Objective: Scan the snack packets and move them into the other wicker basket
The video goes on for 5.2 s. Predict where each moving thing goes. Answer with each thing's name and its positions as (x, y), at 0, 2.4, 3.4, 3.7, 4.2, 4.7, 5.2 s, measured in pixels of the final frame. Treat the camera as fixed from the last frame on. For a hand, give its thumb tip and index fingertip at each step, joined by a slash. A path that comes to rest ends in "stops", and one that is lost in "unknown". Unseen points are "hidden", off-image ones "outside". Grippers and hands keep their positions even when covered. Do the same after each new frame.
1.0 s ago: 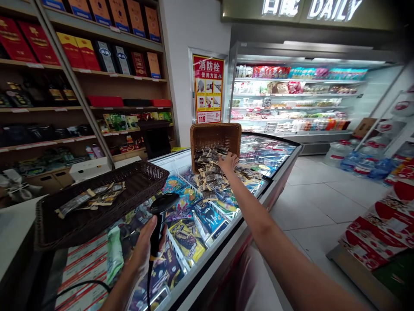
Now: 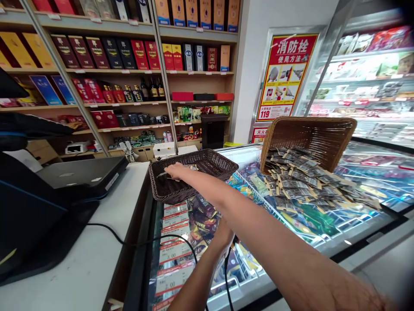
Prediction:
black handheld barcode scanner: hidden (245, 200) (244, 201) (243, 202) (237, 209) (237, 215) (240, 205)
gold-edged snack packet: (164, 174) (268, 171) (296, 152) hidden hidden hidden hidden
gold-edged snack packet: hidden hidden hidden hidden (184, 170) (217, 166) (261, 161)
right hand: (172, 175)/(167, 174) (263, 162)/(264, 169) (285, 154)/(291, 148) (304, 149)/(312, 145) (202, 163)/(201, 161) unknown

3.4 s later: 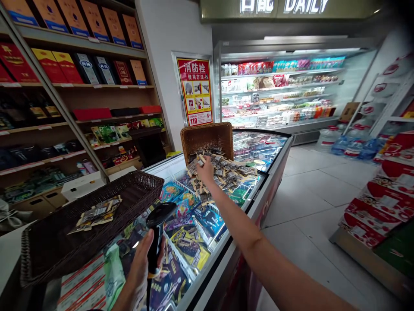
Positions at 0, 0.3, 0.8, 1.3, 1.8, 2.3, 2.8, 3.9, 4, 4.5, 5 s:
black handheld barcode scanner: (157, 229) (158, 230) (156, 240) (157, 245) (156, 234) (152, 228) (152, 229) (157, 230) (157, 232) (153, 240) (154, 240)
gold-edged snack packet: hidden hidden (91, 219) (132, 199) (172, 180) (179, 189) hidden hidden hidden hidden hidden
gold-edged snack packet: hidden hidden hidden hidden (106, 207) (106, 207) (106, 207) (106, 207) (106, 207) (93, 215) (103, 199)
left hand: (155, 227)/(165, 236) (155, 228)/(163, 241) (154, 231)/(162, 245) (155, 230)/(164, 241) (156, 228)/(162, 237) (147, 226)/(160, 229) (150, 225)/(160, 233) (158, 227)/(162, 238) (157, 227)/(162, 238) (152, 231)/(160, 242) (154, 230)/(161, 242)
right hand: (196, 163)/(201, 157) (211, 154)/(215, 150) (118, 200)/(118, 197) unknown

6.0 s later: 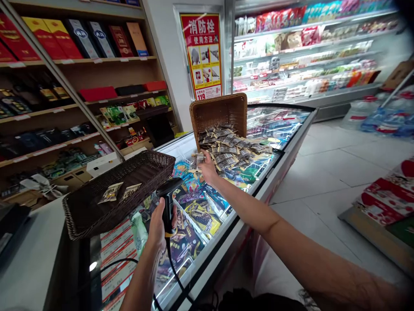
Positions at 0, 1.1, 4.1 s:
gold-edged snack packet: (131, 192) (131, 192) (193, 165)
left hand: (167, 196)/(176, 199) (171, 199)/(180, 212) (168, 198)/(177, 204)
right hand: (196, 162)/(197, 151) (198, 162)/(201, 155) (190, 158)/(193, 162)

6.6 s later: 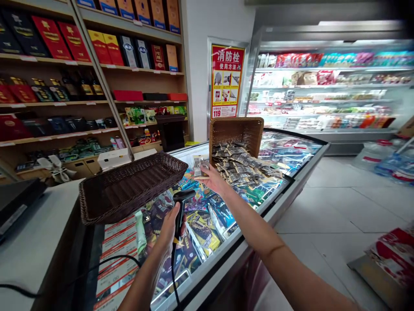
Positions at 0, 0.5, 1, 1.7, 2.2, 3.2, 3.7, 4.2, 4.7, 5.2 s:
black handheld barcode scanner: (180, 208) (180, 201) (188, 202) (186, 203) (186, 204) (163, 219) (156, 224) (152, 230) (161, 231) (171, 226)
dark brown wicker basket: (131, 187) (131, 187) (131, 187) (131, 187) (131, 187) (131, 187) (137, 187) (143, 174) (209, 10) (338, 126)
gold-edged snack packet: (201, 166) (206, 169) (210, 174) (212, 170) (210, 173) hidden hidden hidden hidden hidden
left hand: (182, 201)/(183, 215) (178, 198)/(186, 202) (188, 202)/(190, 211) (186, 200)/(189, 210) (186, 200)/(189, 207) (156, 210)/(173, 216) (146, 218)/(165, 219) (142, 222)/(165, 223) (152, 223)/(173, 226) (166, 220)/(174, 221)
right hand: (196, 167)/(197, 164) (201, 170)/(206, 172) (208, 167)/(208, 171) (210, 166)/(213, 167) (213, 168)/(220, 162) (198, 179)/(196, 176) (166, 186)/(162, 181) (165, 175)/(164, 177) (238, 74)/(240, 68) (321, 127)/(328, 125)

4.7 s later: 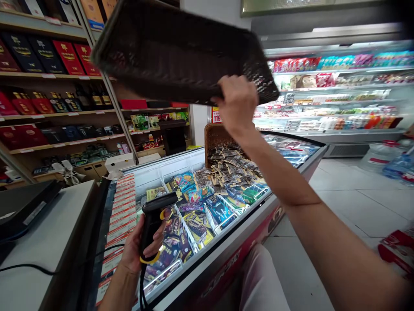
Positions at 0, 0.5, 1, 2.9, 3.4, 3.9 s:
black handheld barcode scanner: (154, 221) (163, 220) (163, 221) hidden hidden hidden
dark brown wicker basket: (184, 56) (318, 131) (290, 158) (280, 160) stops
left hand: (147, 215)/(164, 217) (160, 214)/(167, 215) (164, 213)/(167, 226) unknown
right hand: (215, 94)/(217, 89) (305, 133)/(311, 131) (277, 161)/(276, 158) (250, 157)/(253, 157) (245, 160)/(244, 156) (242, 159)/(240, 154)

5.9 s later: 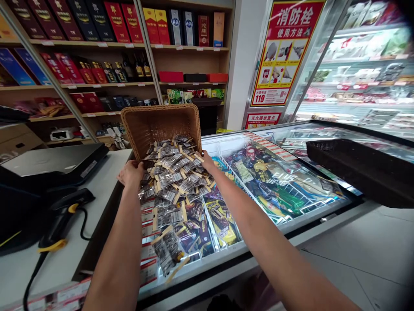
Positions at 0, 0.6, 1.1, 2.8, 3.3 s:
black handheld barcode scanner: (63, 216) (66, 209) hidden (194, 176) (203, 180)
gold-edged snack packet: (168, 249) (168, 249) (165, 228) (214, 158) (235, 166)
left hand: (143, 163)/(139, 162) (78, 215)/(56, 224) unknown
right hand: (195, 152)/(197, 151) (211, 160)/(212, 154) (168, 254)/(154, 241) (225, 152)/(224, 156) (240, 152)/(238, 158)

